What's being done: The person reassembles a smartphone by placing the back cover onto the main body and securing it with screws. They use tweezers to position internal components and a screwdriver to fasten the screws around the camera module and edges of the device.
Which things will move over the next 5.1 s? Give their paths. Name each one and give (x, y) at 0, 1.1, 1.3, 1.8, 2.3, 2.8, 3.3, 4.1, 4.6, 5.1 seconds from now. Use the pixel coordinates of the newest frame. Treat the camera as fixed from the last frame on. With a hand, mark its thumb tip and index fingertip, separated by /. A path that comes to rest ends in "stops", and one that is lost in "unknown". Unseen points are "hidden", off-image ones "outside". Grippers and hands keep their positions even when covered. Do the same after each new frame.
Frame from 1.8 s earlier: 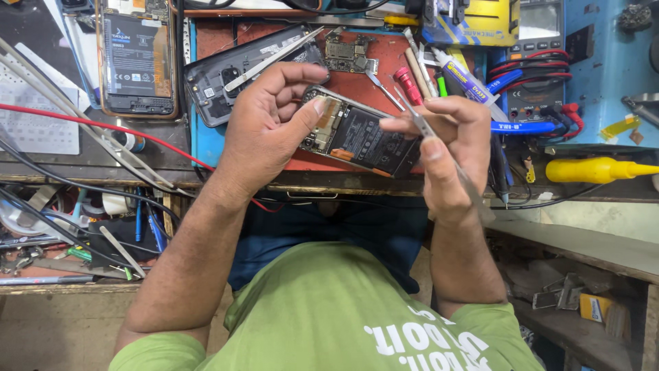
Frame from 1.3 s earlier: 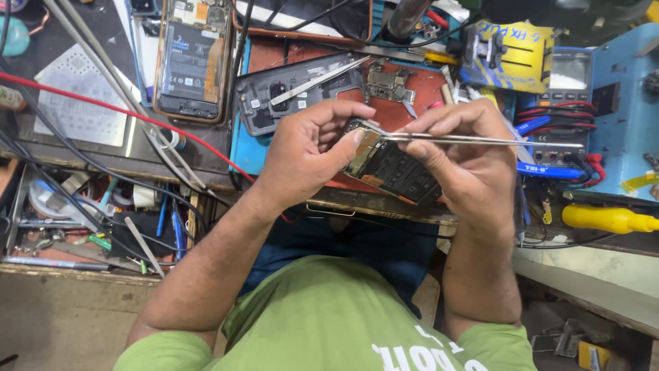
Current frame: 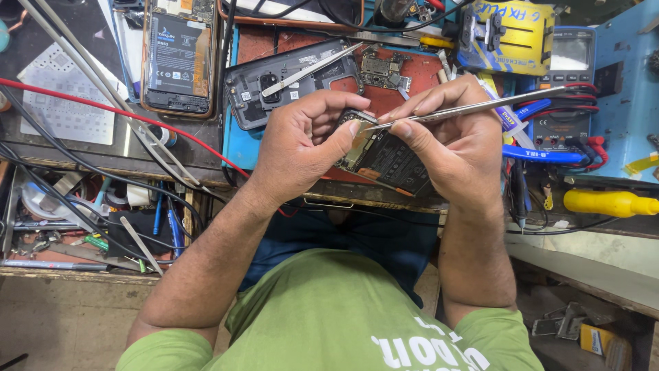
opened smartphone body: (382, 157) (373, 152) (373, 152) (371, 153) (368, 154) (368, 155) (379, 157) (372, 157) (385, 156) (389, 156)
curved perforated metal tweezers: (463, 109) (423, 180) (423, 179) (420, 180) (417, 187) (426, 178) (450, 162) (436, 164) (474, 186) (505, 205)
right hand: (401, 125)/(428, 112) (379, 160)/(397, 156) (379, 160)/(400, 156) (377, 154)/(394, 155) (377, 155)/(391, 158) (379, 154)/(395, 151) (418, 150)/(443, 152) (403, 152)/(421, 150) (439, 167)/(456, 169) (461, 179)/(479, 182)

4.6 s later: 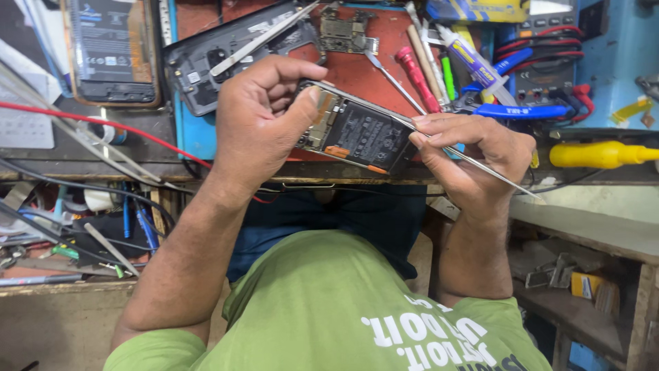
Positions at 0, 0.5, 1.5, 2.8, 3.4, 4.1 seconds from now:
opened smartphone body: (356, 129) (368, 128) (353, 193) (355, 109) (353, 108) (350, 109)
curved perforated metal tweezers: (455, 153) (487, 171) hidden (448, 181) stops
left hand: (318, 92)/(320, 75) (319, 91)/(321, 72) (348, 210)/(350, 164) (358, 165)/(380, 139) (355, 169)/(379, 138) (354, 169)/(377, 140)
right hand: (416, 135)/(435, 135) (442, 147)/(461, 148) (348, 258)/(347, 232) (409, 156)/(424, 156) stops

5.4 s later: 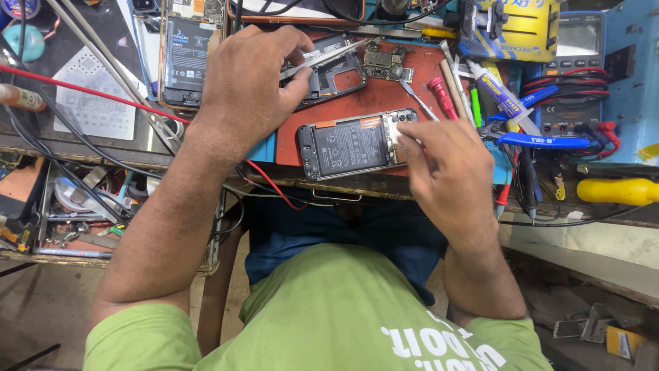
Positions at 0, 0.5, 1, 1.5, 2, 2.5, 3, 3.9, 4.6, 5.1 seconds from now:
black POCO back cover: (307, 74) (307, 74) (307, 74) (307, 74) (307, 74) (307, 74) (299, 81) (325, 106) (331, 72) (333, 76)
black camera module cover plate: hidden (279, 83) (307, 70) (394, 126) (395, 134) (405, 139) (403, 139) hidden (409, 140) (409, 140)
curved perforated metal tweezers: (420, 146) (444, 155) stops
straight silver tweezers: (321, 59) (246, 68) (267, 69) (303, 46) (285, 38) (269, 31) (269, 31) hidden hidden hidden
left hand: (306, 71)/(305, 50) (238, 90)/(229, 82) (247, 101)/(238, 97) (266, 70)/(270, 68) (277, 14)/(272, 18) (287, 91)/(299, 80) (283, 124)/(264, 57) (286, 148)/(272, 98) (275, 78)/(267, 50) (276, 80)/(263, 38)
right hand: (402, 140)/(403, 126) (300, 105)/(293, 58) (315, 72)/(309, 48) (412, 128)/(409, 104) (420, 132)/(417, 117) (425, 149)/(431, 135) (407, 136)/(411, 122) (383, 130)/(372, 110) (383, 69)/(378, 39) (377, 70)/(374, 34)

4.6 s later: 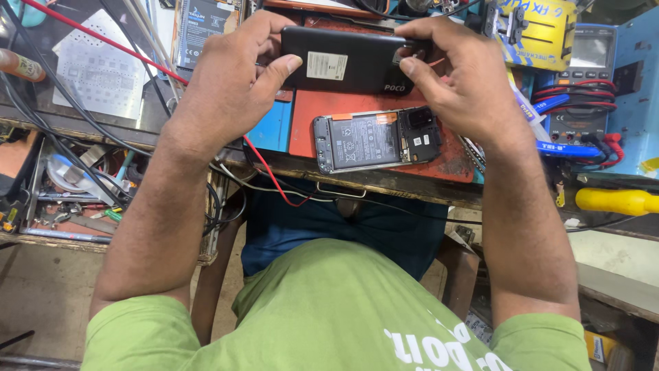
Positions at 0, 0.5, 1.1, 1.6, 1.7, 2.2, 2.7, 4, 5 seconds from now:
opened smartphone body: (375, 140) (375, 140) (375, 140) (375, 140) (375, 140) (375, 140) (417, 127) (369, 173) (359, 142)
black POCO back cover: (350, 60) (352, 63) (363, 74) (384, 97) (399, 93) (508, 155) (516, 155) hidden (455, 102)
black camera module cover plate: (420, 134) (420, 134) (420, 134) (420, 134) (420, 134) (420, 134) (424, 127) (369, 60) (360, 48)
left hand: (295, 60)/(290, 30) (296, 62)/(287, 17) (269, 96)/(277, 76) (323, 123)/(331, 82) (345, 135)/(344, 84) (396, 164)/(401, 95) (403, 159)/(409, 107) (353, 172)/(339, 120) (336, 173)/(316, 75)
right hand: (404, 60)/(402, 29) (397, 62)/(398, 24) (431, 83)/(443, 71) (458, 99)/(495, 50) (461, 127)/(506, 70) (502, 188)/(526, 146) (509, 177)/(542, 139) (397, 72)/(394, 58) (432, 145)/(476, 90)

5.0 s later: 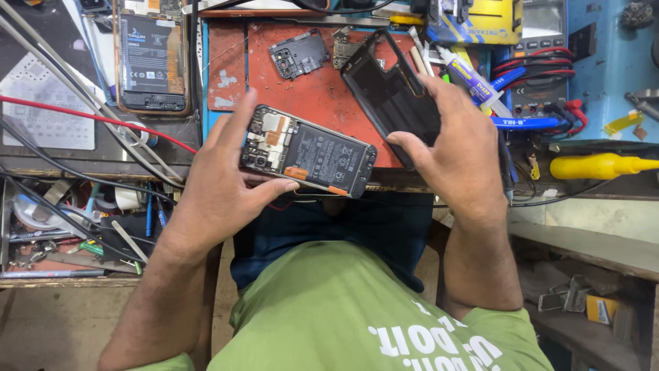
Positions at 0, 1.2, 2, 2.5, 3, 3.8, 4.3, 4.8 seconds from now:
opened smartphone body: (307, 151) (316, 132) stops
black POCO back cover: (393, 98) (361, 121) (365, 117) (371, 107) (362, 100) (357, 97) (355, 94) (362, 113)
left hand: (294, 184)/(251, 89) (324, 148)/(340, 126) (329, 149)/(326, 133) (342, 150)/(332, 121) (332, 146)/(317, 120) (331, 147)/(321, 118) (327, 147)/(319, 118) (306, 173)/(298, 167)
right hand: (388, 139)/(420, 78) (371, 182)/(371, 116) (367, 173)/(378, 112) (359, 157)/(363, 123) (349, 155)/(346, 137) (351, 149)/(349, 131) (352, 149)/(341, 137) (343, 151)/(334, 140)

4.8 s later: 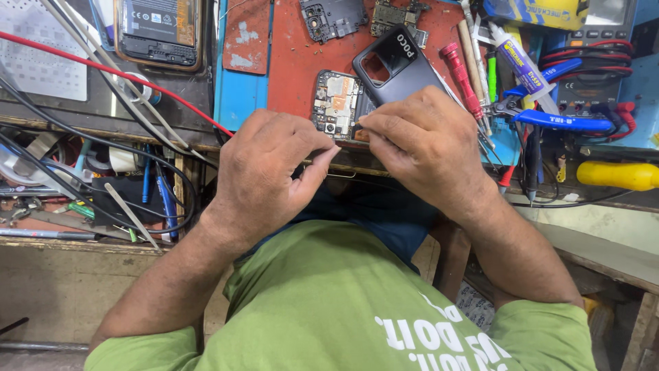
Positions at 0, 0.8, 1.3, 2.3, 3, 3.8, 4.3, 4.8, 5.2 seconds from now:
curved perforated metal tweezers: (468, 116) (468, 116) (468, 116) (468, 116) (468, 116) (578, 156) (411, 197) (403, 195) (405, 195)
left hand: (329, 154)/(323, 147) (333, 152)/(344, 139) (331, 155)/(341, 136) (330, 152)/(346, 133) (331, 154)/(347, 138) (338, 154)/(345, 140) (338, 156)/(356, 137) stops
right hand: (371, 134)/(365, 121) (365, 153)/(354, 132) (371, 152)/(356, 134) (371, 149)/(372, 128) (457, 133)/(464, 121) (537, 172)/(565, 163) (382, 179)/(400, 175) (375, 173)/(393, 174) (378, 174)/(394, 175)

